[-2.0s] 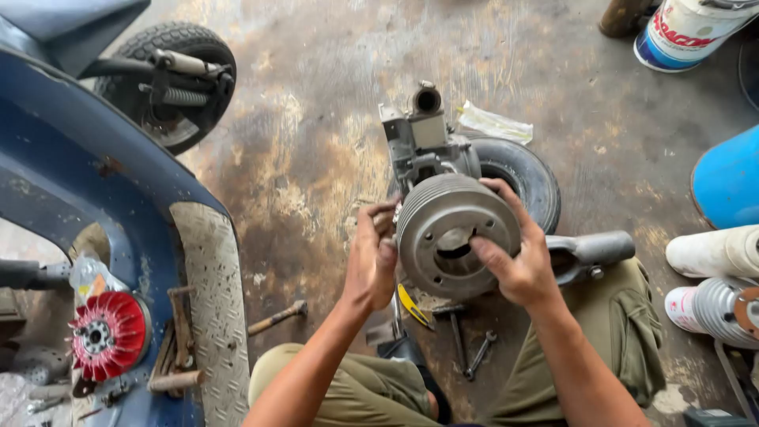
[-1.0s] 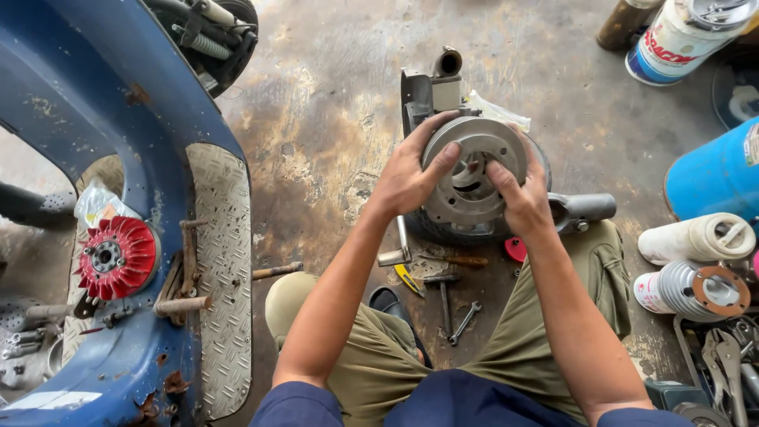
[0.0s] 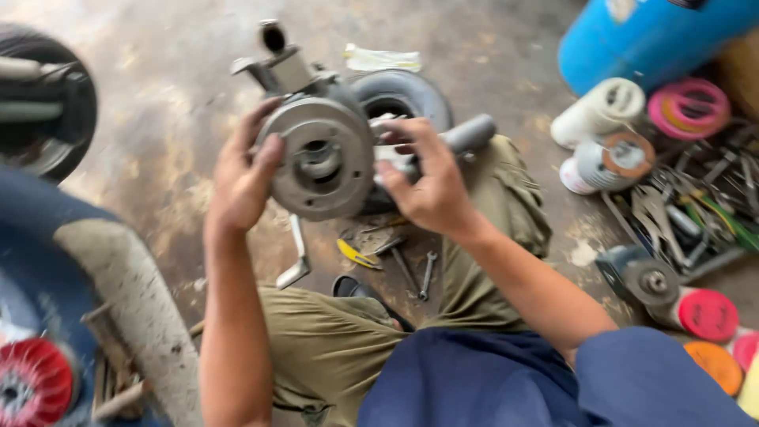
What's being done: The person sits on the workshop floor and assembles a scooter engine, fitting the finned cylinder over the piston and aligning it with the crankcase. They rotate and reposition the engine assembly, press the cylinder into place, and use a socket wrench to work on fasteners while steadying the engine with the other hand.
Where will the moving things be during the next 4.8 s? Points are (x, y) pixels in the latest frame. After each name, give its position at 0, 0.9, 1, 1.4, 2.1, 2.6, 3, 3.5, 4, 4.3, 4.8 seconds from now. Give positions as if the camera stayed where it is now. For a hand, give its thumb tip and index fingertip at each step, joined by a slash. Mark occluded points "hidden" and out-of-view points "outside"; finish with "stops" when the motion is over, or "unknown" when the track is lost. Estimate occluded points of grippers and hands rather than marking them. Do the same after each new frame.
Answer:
scooter engine crankcase: (311, 90) (311, 90) (311, 90) (311, 90) (269, 117) (261, 131) (255, 123) (273, 124) (271, 119) (275, 121) (274, 127)
left hand: (278, 142)/(276, 103) (571, 189)/(579, 137) (590, 195)/(606, 147) (480, 216)/(477, 152) (272, 159)/(290, 150) (249, 170)/(276, 161) (237, 170)/(255, 146) (250, 177)/(267, 155) (243, 177)/(268, 151) (245, 182)/(266, 157) (259, 186)/(277, 166)
right hand: (381, 166)/(383, 125) (551, 187)/(556, 163) (557, 184)/(553, 174) (582, 182)/(584, 153) (234, 172)/(219, 104) (294, 165)/(247, 53) (357, 124)/(367, 132) (244, 109)/(239, 33) (299, 73)/outside (297, 50)/outside (229, 73)/outside

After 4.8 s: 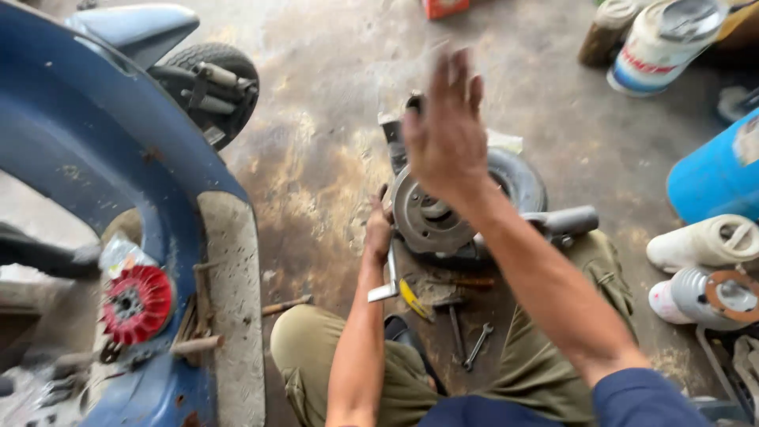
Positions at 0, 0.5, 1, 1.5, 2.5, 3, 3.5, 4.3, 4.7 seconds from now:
finned metal cylinder: (433, 213) (433, 213) (433, 213) (429, 201) (442, 206) (453, 205) (506, 188) (533, 249) (520, 261)
scooter engine crankcase: (403, 154) (411, 163) (410, 157) (418, 146) (415, 154) (412, 155) (412, 175) (413, 176) (405, 192)
left hand: (370, 198)/(384, 186) (368, 203)/(385, 190) (369, 199)/(385, 188) (365, 191)/(383, 180) (391, 162)/(391, 171) (385, 109)/(363, 104) (419, 121)/(401, 115) (394, 131)/(392, 136) (389, 153)/(388, 162)
right hand: (411, 108)/(445, 54) (459, 171)/(462, 134) (503, 153)/(474, 145) (485, 172)/(464, 154) (489, 175)/(469, 157) (471, 251)/(490, 212) (485, 233)/(501, 200) (556, 166)/(558, 175) (535, 165)/(557, 184)

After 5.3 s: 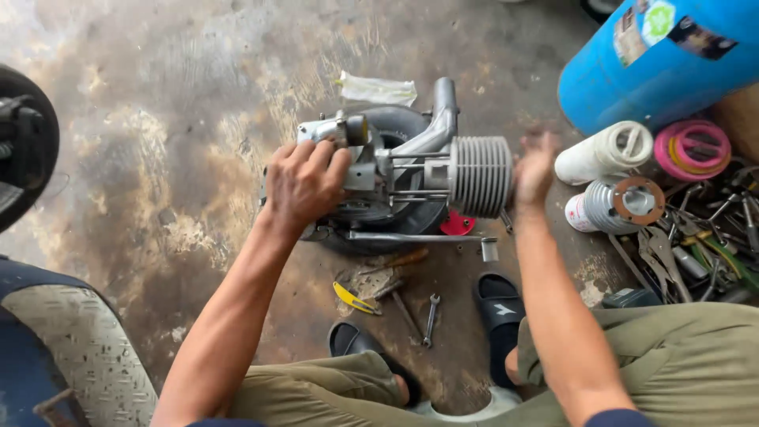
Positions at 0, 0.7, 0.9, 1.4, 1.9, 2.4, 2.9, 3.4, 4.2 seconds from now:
finned metal cylinder: (480, 177) (477, 178) (473, 178) (469, 175) (468, 178) (467, 178) (470, 175) (468, 176) (460, 178)
left hand: (338, 154)/(335, 160) (345, 164)/(342, 168) (350, 169)/(339, 172) (361, 171)/(343, 168) (365, 175)/(344, 174) (361, 171)/(350, 166) (372, 172)/(355, 166) (369, 172)/(357, 164) (295, 179)/(304, 186)
right hand: (548, 135)/(544, 137) (516, 147)/(487, 129) (487, 173)/(490, 134) (485, 168)/(481, 130) (483, 174)/(480, 132) (484, 170)/(482, 139) (488, 169)/(481, 135) (481, 168)/(473, 132) (556, 137)/(540, 120)

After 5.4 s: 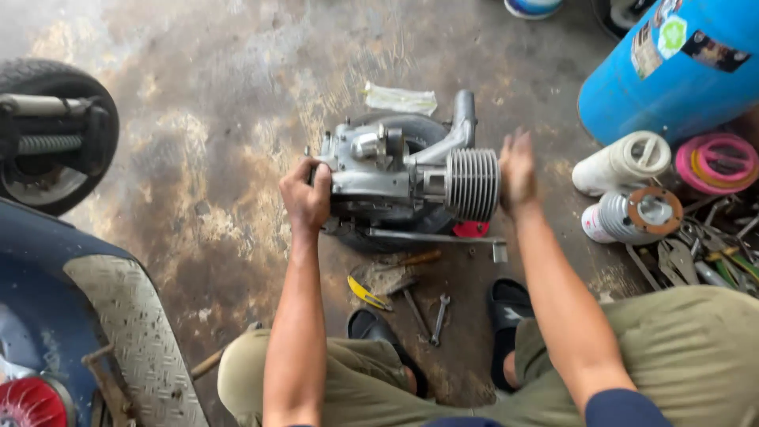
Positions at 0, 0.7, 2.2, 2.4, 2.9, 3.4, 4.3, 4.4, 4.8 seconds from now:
finned metal cylinder: (472, 184) (458, 189) (459, 184) (462, 189) (466, 192) (461, 194) stops
left hand: (324, 174)/(328, 178) (314, 176)/(325, 182) (319, 179)/(327, 179) (317, 178)/(327, 177) (320, 178)/(330, 178) (316, 178)/(327, 179) (312, 182)/(324, 181) stops
right hand: (533, 147)/(523, 140) (482, 173)/(473, 164) (471, 183)/(468, 169) (481, 176)/(464, 166) (531, 139)/(521, 128) (589, 131)/(581, 128) (455, 198)/(456, 149) stops

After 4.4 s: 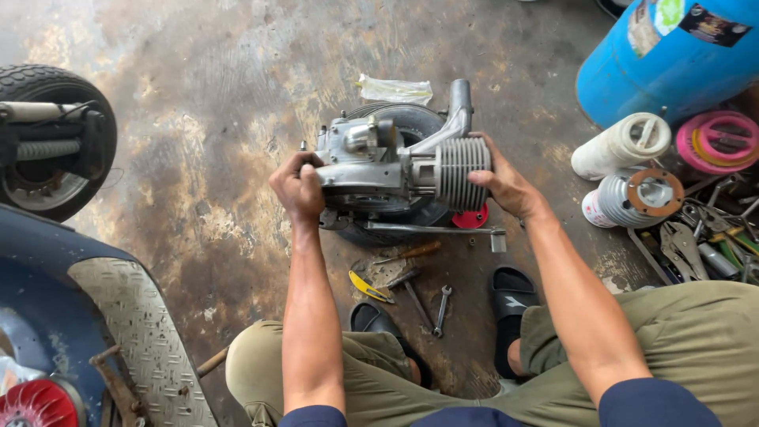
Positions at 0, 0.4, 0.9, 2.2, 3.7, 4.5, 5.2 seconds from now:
finned metal cylinder: (461, 173) (464, 175) (463, 177) (448, 222) (419, 212) (419, 206) (416, 212)
scooter engine crankcase: (365, 170) (367, 166) (363, 168) (379, 147) (356, 147) (354, 139) (351, 150)
left hand: (314, 165)/(325, 164) (312, 164)/(324, 162) (305, 163)/(318, 153) (319, 109)/(333, 108) (382, 223)/(359, 199) (382, 222)/(362, 197) (392, 234)/(360, 202)
right hand: (463, 179)/(464, 129) (462, 179)/(465, 132) (474, 164)/(474, 135) (447, 229)/(479, 196) (436, 187)/(425, 179) (429, 179)/(426, 176) (434, 173)/(425, 174)

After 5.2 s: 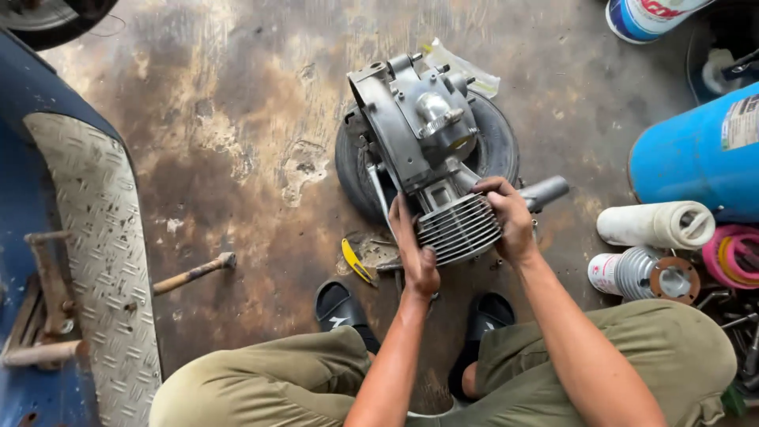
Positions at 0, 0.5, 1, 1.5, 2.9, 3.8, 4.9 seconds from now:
finned metal cylinder: (458, 229) (461, 226) (460, 224) (460, 230) (421, 252) (429, 239) (432, 244)
scooter engine crankcase: (415, 127) (414, 124) (417, 123) (419, 132) (418, 143) (433, 134) (435, 135)
left hand: (429, 246)/(400, 190) (442, 251)/(402, 194) (442, 252)/(400, 191) (444, 246)/(401, 193) (380, 238)/(381, 192) (382, 204)/(391, 179) (390, 194)/(394, 170)
right hand: (493, 193)/(478, 186) (496, 195)/(472, 188) (495, 195)/(473, 187) (493, 197)/(477, 193) (436, 257)/(439, 211) (460, 234)/(458, 207) (467, 228)/(461, 212)

